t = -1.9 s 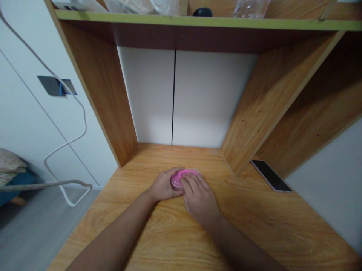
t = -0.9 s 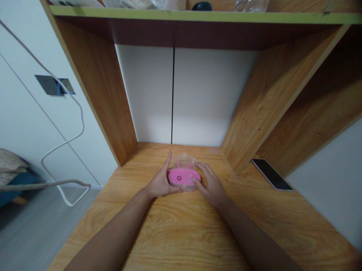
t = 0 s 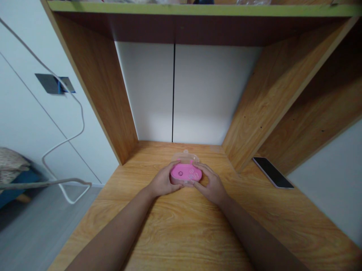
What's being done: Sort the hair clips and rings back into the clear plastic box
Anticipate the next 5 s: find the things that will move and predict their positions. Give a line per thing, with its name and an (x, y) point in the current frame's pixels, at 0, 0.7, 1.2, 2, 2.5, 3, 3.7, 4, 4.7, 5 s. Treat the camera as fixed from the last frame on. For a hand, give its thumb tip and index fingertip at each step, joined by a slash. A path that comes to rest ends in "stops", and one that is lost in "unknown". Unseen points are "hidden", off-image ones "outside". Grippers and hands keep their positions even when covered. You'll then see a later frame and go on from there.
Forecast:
pink oval tray: (186, 173) (187, 170) (183, 175) (154, 171) (153, 168) (156, 167) (151, 161) (152, 157) (153, 159) (153, 160)
small dark ring: (180, 173) (182, 170) (175, 176) (149, 170) (151, 169) (166, 167) (166, 167) (166, 167) (166, 167) hidden
left hand: (183, 186)/(181, 162) (185, 189)/(178, 158) (172, 168)/(175, 163) (151, 163)/(147, 159) (150, 164)/(145, 161) (157, 169)/(151, 168) (151, 162)/(149, 164) (146, 157)/(142, 155) (146, 158)/(144, 157) (162, 164)/(161, 165)
right hand: (193, 181)/(193, 165) (195, 177)/(195, 165) (187, 185)/(189, 171) (198, 175)/(195, 165) (198, 174)/(195, 166) (198, 174)/(194, 167) (192, 179)/(190, 173) (198, 172)/(198, 164) (196, 173)/(194, 163) (193, 179)/(194, 164)

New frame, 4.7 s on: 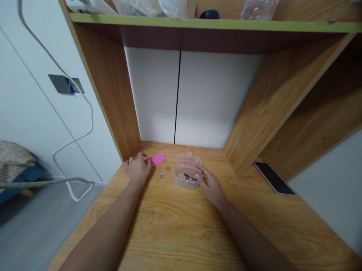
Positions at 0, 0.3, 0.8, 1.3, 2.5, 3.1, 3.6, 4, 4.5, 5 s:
clear plastic box with hinged lid: (188, 173) (188, 173) (189, 171) (188, 171) (182, 170) (181, 172) (189, 162) (193, 166) (191, 168) (191, 165)
left hand: (149, 159)/(146, 157) (164, 165)/(163, 165) (181, 182)/(180, 164) (181, 182)/(179, 166) (178, 181)/(178, 167) (172, 179)/(177, 163) (164, 172)/(170, 157) (163, 173)/(172, 165) (165, 175)/(173, 173) (163, 174)/(171, 174)
right hand: (197, 175)/(195, 165) (193, 180)/(195, 166) (192, 182)/(196, 167) (197, 175)/(196, 168) (194, 184)/(187, 180) (195, 186)/(184, 185) (199, 179)/(193, 172) (204, 171)/(202, 163) (199, 173)/(203, 160) (198, 176)/(204, 160)

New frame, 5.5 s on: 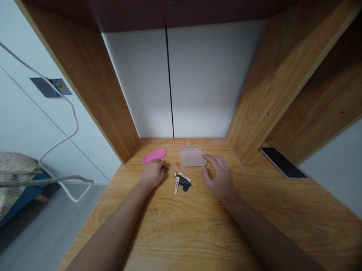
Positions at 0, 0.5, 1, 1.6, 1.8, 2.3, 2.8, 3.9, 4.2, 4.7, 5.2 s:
black snap hair clip: (184, 184) (184, 184) (183, 183) (187, 175) (188, 176) (189, 175) (188, 176) (184, 162) (183, 162) (188, 167) (187, 177)
black snap hair clip: (186, 185) (186, 185) (189, 183) (189, 175) (192, 174) (192, 173) (192, 172) (199, 170) (201, 170) (193, 171) (199, 171)
left hand: (161, 169)/(166, 170) (175, 176)/(176, 176) (184, 185)/(184, 182) (184, 175)/(182, 180) (186, 178)/(186, 180) (186, 179)/(186, 182) (186, 179)/(186, 183) (180, 170)/(183, 174) (180, 169)/(182, 174) (181, 172)/(182, 178) (186, 180)/(185, 183)
right hand: (205, 168)/(202, 157) (184, 190)/(186, 178) (188, 184)/(185, 181) (190, 174)/(189, 174) (191, 173)/(190, 174) (191, 174)/(190, 173) (192, 173)/(191, 169) (200, 165)/(197, 168) (202, 165)/(199, 167) (195, 172)/(188, 169) (194, 171)/(190, 177)

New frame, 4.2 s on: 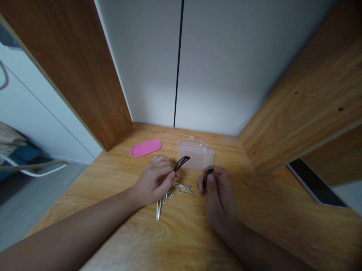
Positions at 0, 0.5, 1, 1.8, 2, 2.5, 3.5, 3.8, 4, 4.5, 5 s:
black snap hair clip: (181, 163) (187, 169) (183, 184) (177, 165) (178, 164) (186, 167) (183, 181) (183, 174) (181, 167) (185, 176) (186, 175)
black snap hair clip: (206, 178) (193, 177) (202, 178) (197, 164) (196, 164) (197, 164) (187, 180) (186, 177) (190, 178) (193, 176) (189, 173)
left hand: (175, 174)/(178, 179) (177, 178)/(177, 185) (182, 190)/(179, 192) (179, 175)/(175, 182) (179, 176)/(175, 184) (178, 177)/(180, 182) (181, 186)/(184, 186) (179, 176)/(181, 178) (178, 173)/(177, 178) (181, 182)/(183, 184) (183, 185)/(180, 188)
right hand: (210, 174)/(204, 175) (196, 179)/(187, 174) (196, 179)/(189, 185) (199, 175)/(188, 190) (199, 176)/(189, 191) (200, 176)/(188, 191) (188, 183)/(180, 183) (188, 182)/(184, 180) (189, 183)/(188, 185) (189, 180)/(187, 184) (187, 182)/(183, 187)

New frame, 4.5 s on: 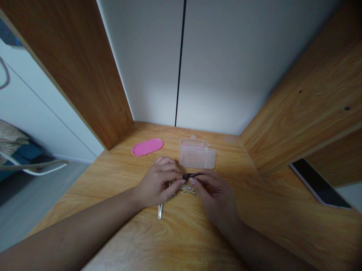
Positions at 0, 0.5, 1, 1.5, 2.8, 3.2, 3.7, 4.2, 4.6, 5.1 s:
clear plastic box with hinged lid: (197, 154) (197, 154) (197, 154) (198, 155) (188, 158) (188, 157) (189, 157) (188, 154) stops
black snap hair clip: (187, 176) (188, 175) (186, 167) (186, 164) (175, 147) (184, 159) (181, 161) stops
black snap hair clip: (195, 175) (191, 173) (188, 168) (188, 164) (178, 157) (180, 164) stops
left hand: (183, 181)/(185, 184) (185, 185)/(182, 187) (177, 172)/(178, 176) (176, 174)/(179, 176) (165, 153)/(168, 158) (172, 160)/(175, 162) (173, 165)/(177, 160) (177, 168)/(178, 162) (177, 168)/(179, 161) (174, 165)/(177, 159)
right hand: (191, 179)/(189, 183) (189, 181)/(185, 186) (206, 171)/(219, 148) (206, 172)/(211, 153) (197, 173)/(196, 174) (197, 174)/(196, 174) (198, 173)/(197, 172) (201, 181)/(199, 181) (167, 243)/(156, 220) (178, 207)/(169, 201)

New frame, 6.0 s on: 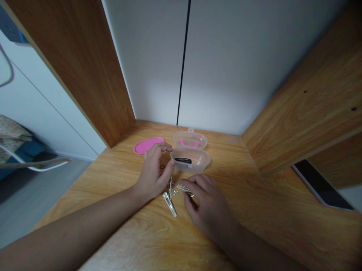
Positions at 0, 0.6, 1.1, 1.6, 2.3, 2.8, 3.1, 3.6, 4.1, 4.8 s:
long metallic snap hair clip: (170, 205) (170, 205) (170, 205) (170, 205) (170, 205) (170, 205) (170, 205) (170, 213) (181, 198) (196, 180)
gold alligator hair clip: (184, 188) (183, 186) (189, 185) (192, 177) (190, 183) (186, 185) (174, 183) (173, 169) (173, 159) (185, 176)
gold alligator hair clip: (188, 192) (185, 187) (192, 186) (199, 178) (209, 177) (188, 183) (175, 180) (173, 168) (174, 158) (186, 176)
left hand: (172, 160)/(172, 151) (171, 160)/(172, 150) (171, 159)/(172, 151) (185, 184)/(187, 176) (187, 185)/(182, 186) (185, 185)/(183, 180) (178, 185)/(175, 185) (173, 171)/(165, 179) (175, 172)/(177, 171) (186, 183)/(187, 172)
right hand: (188, 193)/(179, 185) (190, 188)/(179, 182) (191, 186)/(185, 184) (199, 181)/(197, 174) (211, 181)/(202, 172) (188, 190)/(190, 187) (181, 195)/(183, 194) (173, 219)/(157, 202) (181, 217)/(168, 218) (199, 184)/(197, 173)

